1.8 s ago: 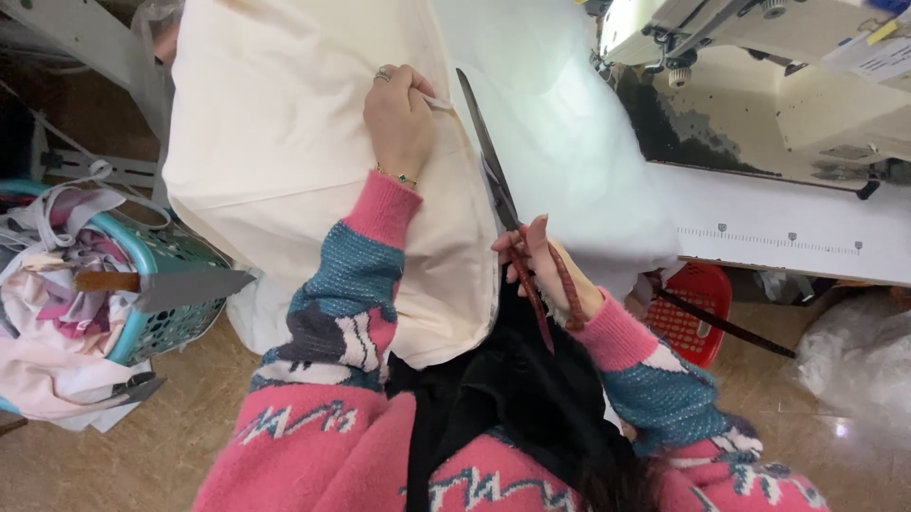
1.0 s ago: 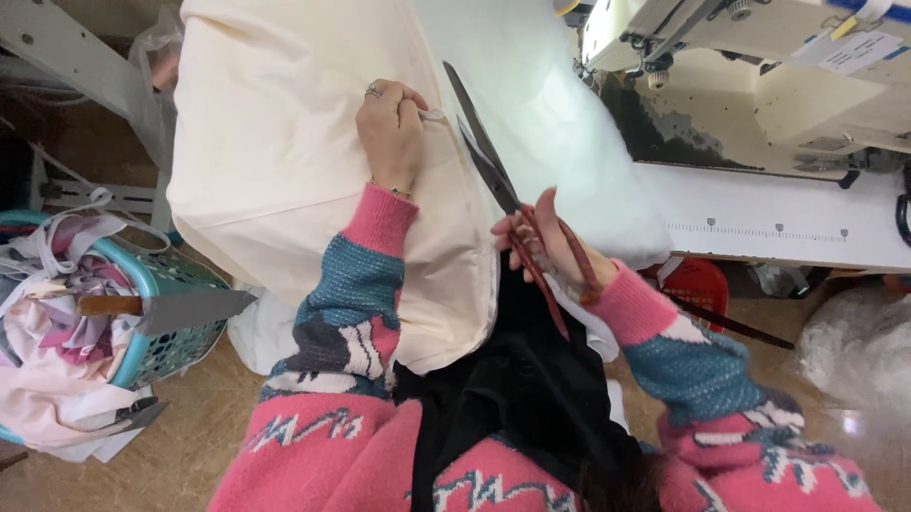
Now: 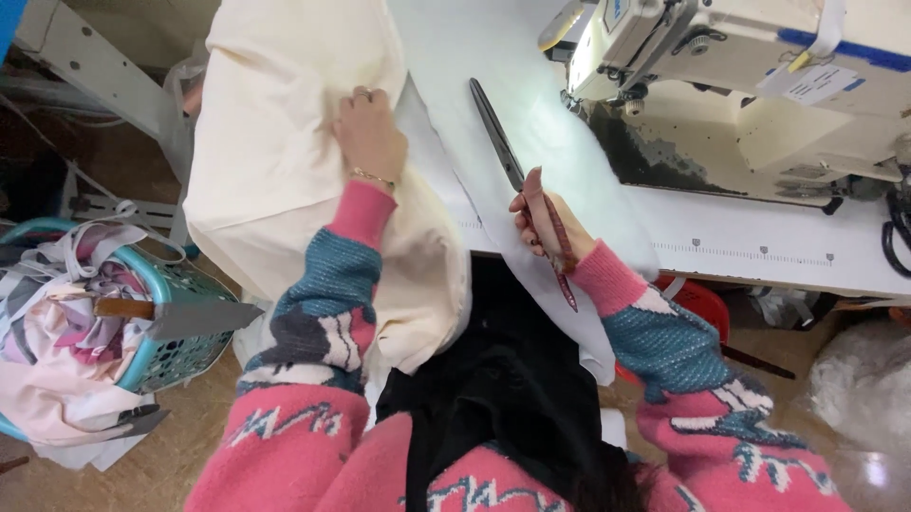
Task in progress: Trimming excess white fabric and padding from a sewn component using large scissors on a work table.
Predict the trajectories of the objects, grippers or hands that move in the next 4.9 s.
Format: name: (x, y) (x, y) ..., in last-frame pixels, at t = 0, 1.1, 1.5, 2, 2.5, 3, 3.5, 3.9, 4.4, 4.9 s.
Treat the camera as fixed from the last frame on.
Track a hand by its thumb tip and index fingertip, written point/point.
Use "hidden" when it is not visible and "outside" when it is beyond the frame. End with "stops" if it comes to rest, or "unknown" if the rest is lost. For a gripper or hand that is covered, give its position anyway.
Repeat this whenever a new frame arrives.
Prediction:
large red-handled scissors: (521, 185) (523, 315) (524, 305) (524, 303) (517, 281) (529, 289) (641, 294) (716, 171) (703, 150) (703, 150)
cream sewn fabric panel: (306, 178) (338, 219) (334, 215) (331, 210) (316, 201) (319, 195) (320, 173) (320, 191) (292, 260) (349, 337)
white padding strip: (541, 142) (513, 180) (499, 170) (499, 170) (499, 170) (499, 170) (499, 170) (499, 170) (407, 197) (511, 349)
left hand: (379, 130)/(382, 101) (479, 309)/(480, 279) (485, 286)/(476, 256) (482, 284)/(475, 255) (414, 270)/(424, 251) (423, 243)/(438, 264) (385, 207)/(391, 246) (427, 242)/(426, 232) (452, 377)/(448, 381) (291, 277)/(276, 248)
right hand: (535, 169)/(514, 212) (558, 353)/(510, 342) (556, 346)/(523, 347) (552, 339)/(531, 349) (583, 335)/(514, 325) (574, 340)/(525, 326) (666, 354)/(631, 343) (719, 232)/(727, 207) (464, 264)/(493, 238) (558, 413)/(543, 402)

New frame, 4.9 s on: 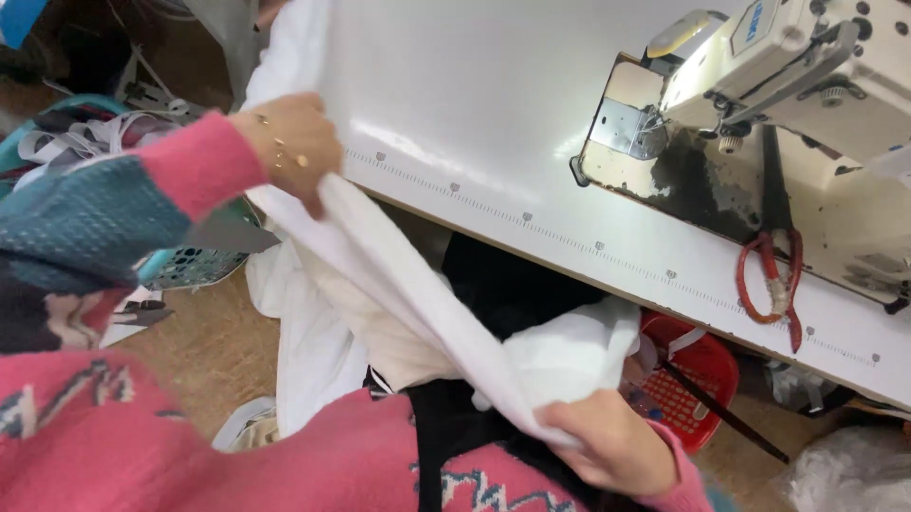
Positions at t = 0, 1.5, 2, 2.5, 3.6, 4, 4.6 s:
large red-handled scissors: (776, 216) (776, 216) (776, 216) (776, 216) (789, 224) (709, 403) (566, 343)
cream sewn fabric panel: (363, 299) (396, 98) (438, 65) (434, 67) (402, 192) (397, 197) (407, 197)
white padding strip: (527, 363) (579, 85) (588, 51) (596, 57) (606, 219) stops
left hand: (321, 223)/(313, 190) outside outside outside (495, 308)/(504, 297) (510, 280)/(516, 272) (527, 323)/(537, 303)
right hand: (549, 433)/(537, 418) (667, 287)/(677, 309) (618, 235)/(632, 269) (647, 223)/(693, 208) (764, 278)/(797, 243) (716, 462)/(665, 426) (615, 389)/(546, 365)

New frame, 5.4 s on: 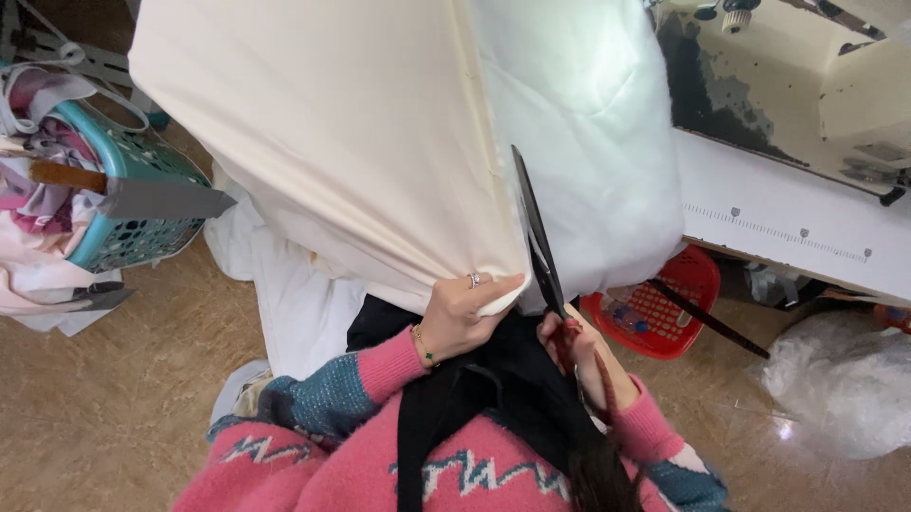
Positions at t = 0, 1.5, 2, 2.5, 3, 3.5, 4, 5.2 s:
large red-handled scissors: (552, 292) (503, 181) (514, 180) (525, 249) (545, 292) (517, 256) (521, 262) (516, 245)
cream sewn fabric panel: (349, 149) (337, 135) (286, 107) (314, 103) (326, 110) (319, 115) (315, 116) (339, 158)
white padding strip: (591, 149) (591, 149) (591, 149) (570, 128) (567, 140) stops
left hand: (510, 295)/(526, 279) (503, 347)/(509, 339) (414, 80)/(400, 44) (447, 200)/(456, 207) (461, 203)/(478, 206) (475, 227)/(483, 232) (465, 227)/(478, 235) (531, 348)/(522, 371)
right hand: (596, 327)/(543, 329) (539, 189)/(512, 228) (559, 188)/(530, 227) (555, 277)/(507, 284) (589, 336)/(530, 329) (545, 296)/(503, 291) (572, 298)/(523, 309) (544, 251)/(512, 230)

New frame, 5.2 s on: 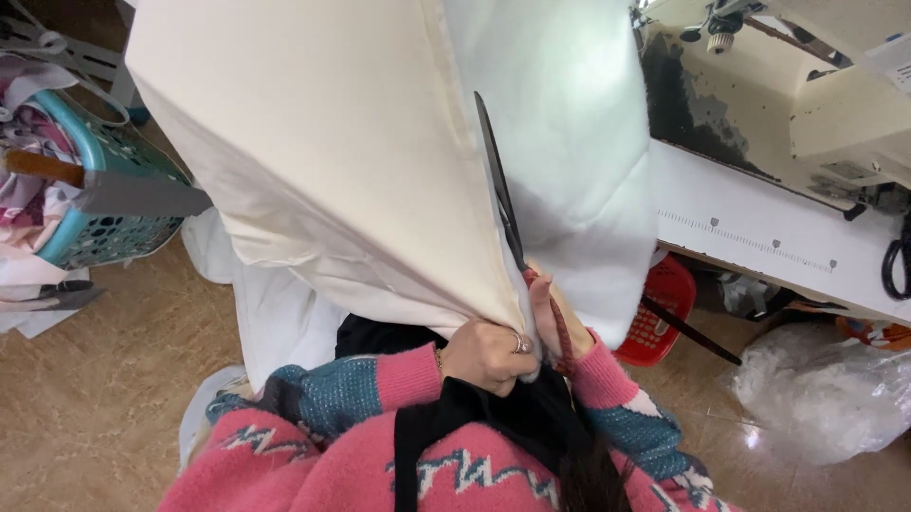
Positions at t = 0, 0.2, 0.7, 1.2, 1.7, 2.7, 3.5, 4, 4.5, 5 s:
large red-handled scissors: (515, 245) (515, 251) (497, 202) (498, 202) (477, 120) (454, 39) outside outside (594, 290) (642, 377)
cream sewn fabric panel: (335, 156) (337, 159) (328, 148) (328, 135) (326, 138) (326, 136) (327, 126) (329, 127) (268, 79) (385, 168)
left hand: (522, 350)/(512, 373) (521, 351)/(512, 375) (505, 359)/(496, 382) (500, 359)/(492, 380) (498, 358)/(488, 381) (497, 362)/(490, 371) (508, 358)/(488, 366) (517, 360)/(491, 355) (470, 282)/(491, 275) (483, 202)/(461, 177)
right hand: (538, 253)/(505, 234) (526, 256)/(502, 235) (520, 208)/(482, 209) (532, 211)/(496, 231) (502, 108)/(475, 170) (480, 7)/(472, 97) outside/(453, 12) outside (578, 329)/(609, 322) (642, 411)/(662, 399)

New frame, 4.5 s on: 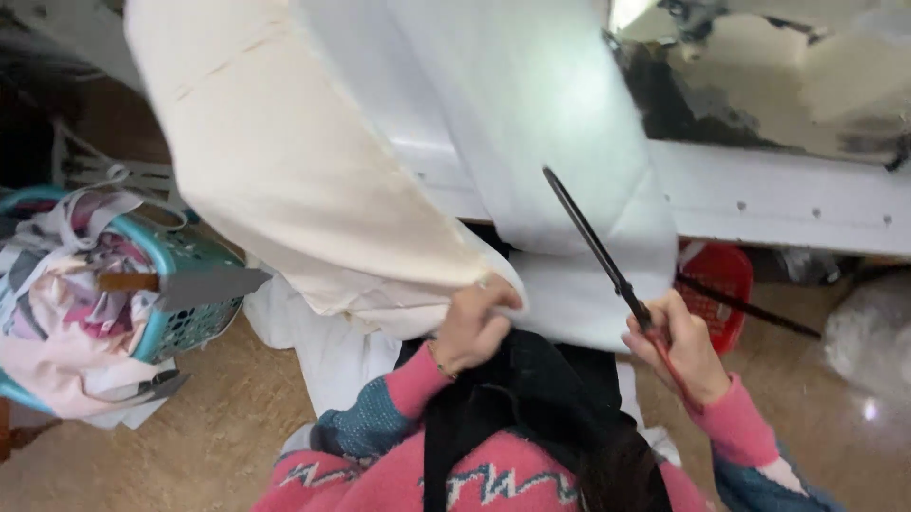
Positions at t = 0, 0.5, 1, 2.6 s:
large red-handled scissors: (629, 296) (711, 370) hidden hidden
cream sewn fabric panel: (292, 178) (403, 229) (500, 261) (400, 261)
left hand: (503, 314)/(521, 303) (500, 236)/(474, 217) (499, 216)/(487, 205) (381, 227)/(355, 228)
right hand: (621, 337)/(651, 325) (719, 406)/(738, 390) (665, 314)/(689, 310) (662, 287)/(660, 278)

